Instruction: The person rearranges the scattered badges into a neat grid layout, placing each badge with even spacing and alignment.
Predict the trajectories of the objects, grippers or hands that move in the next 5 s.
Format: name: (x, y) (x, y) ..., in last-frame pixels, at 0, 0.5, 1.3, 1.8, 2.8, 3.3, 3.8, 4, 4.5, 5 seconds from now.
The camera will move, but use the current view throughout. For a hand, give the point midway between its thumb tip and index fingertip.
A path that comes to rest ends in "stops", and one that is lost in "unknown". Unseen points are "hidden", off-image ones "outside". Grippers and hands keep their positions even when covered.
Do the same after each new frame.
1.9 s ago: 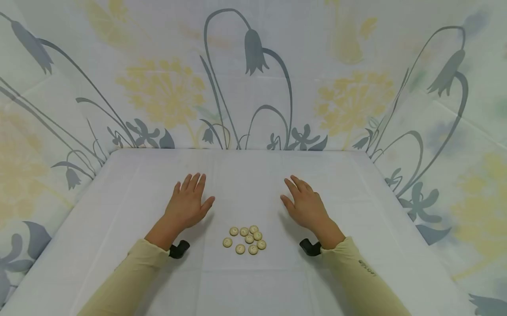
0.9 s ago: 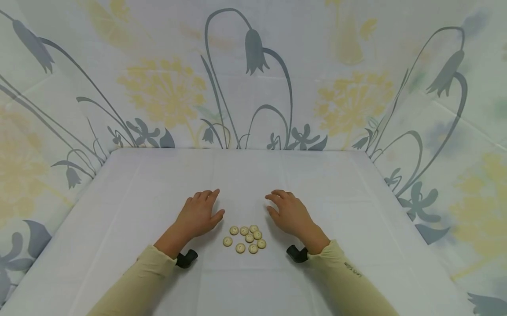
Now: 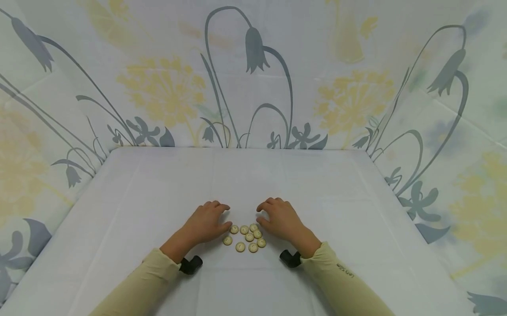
round cream badge: (234, 229) (234, 229) (234, 228) (233, 225) (223, 204) (217, 194) (211, 188) (208, 186) (200, 182) (189, 181)
left hand: (233, 216) (235, 223) (238, 229) (236, 226) (227, 203) (221, 195) (215, 188) (212, 186) (204, 182) (193, 180)
right hand: (260, 215) (256, 222) (254, 226) (257, 222) stops

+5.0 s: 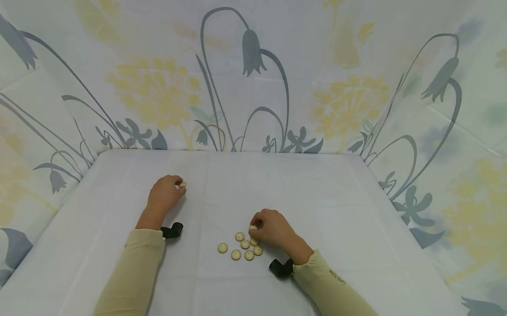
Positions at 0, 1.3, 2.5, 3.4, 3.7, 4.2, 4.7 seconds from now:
left hand: (186, 185) (178, 189) (210, 193) (233, 208) (238, 216) (244, 226) (245, 233)

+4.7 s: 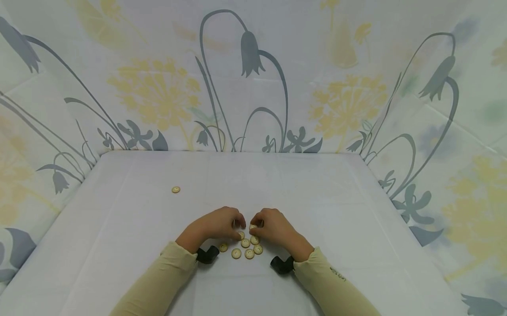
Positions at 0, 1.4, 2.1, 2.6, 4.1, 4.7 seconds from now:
round cream badge: (241, 235) (240, 234) (240, 234) (236, 227) (214, 200) (205, 193)
left hand: (245, 232) (243, 234) (242, 235) (241, 227) (219, 200) (210, 193)

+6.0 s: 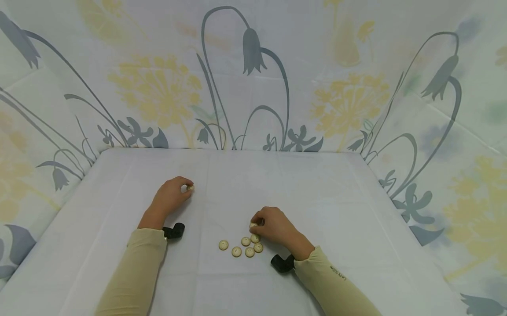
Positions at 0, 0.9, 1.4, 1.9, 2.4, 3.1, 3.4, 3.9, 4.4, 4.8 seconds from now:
left hand: (195, 188) (192, 186) (191, 187) (191, 187) (196, 192) (215, 204) (223, 216) (230, 235) (230, 245) (229, 246)

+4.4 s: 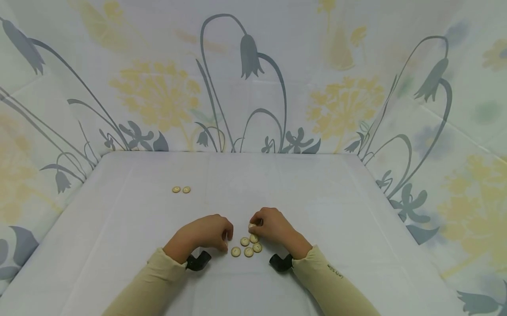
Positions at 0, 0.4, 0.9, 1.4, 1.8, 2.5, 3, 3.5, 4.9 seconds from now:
round cream badge: (225, 244) (225, 244) (225, 245) hidden hidden (224, 222) (217, 209) (209, 204) (198, 191)
left hand: (229, 245) (228, 246) (225, 243) (226, 243) (226, 240) (228, 224) (222, 211) (214, 205) (202, 191)

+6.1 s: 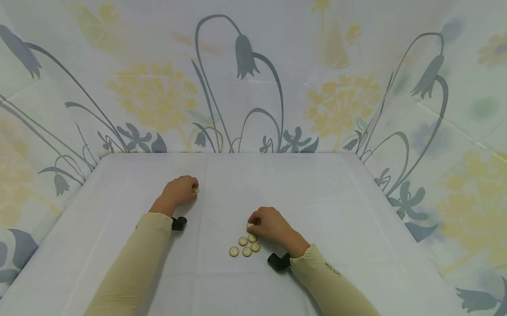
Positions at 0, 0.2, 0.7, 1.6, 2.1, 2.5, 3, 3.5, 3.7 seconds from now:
left hand: (199, 191) (199, 190) (199, 191) (206, 196) (214, 204) (221, 209) (233, 223) (238, 242) (238, 247)

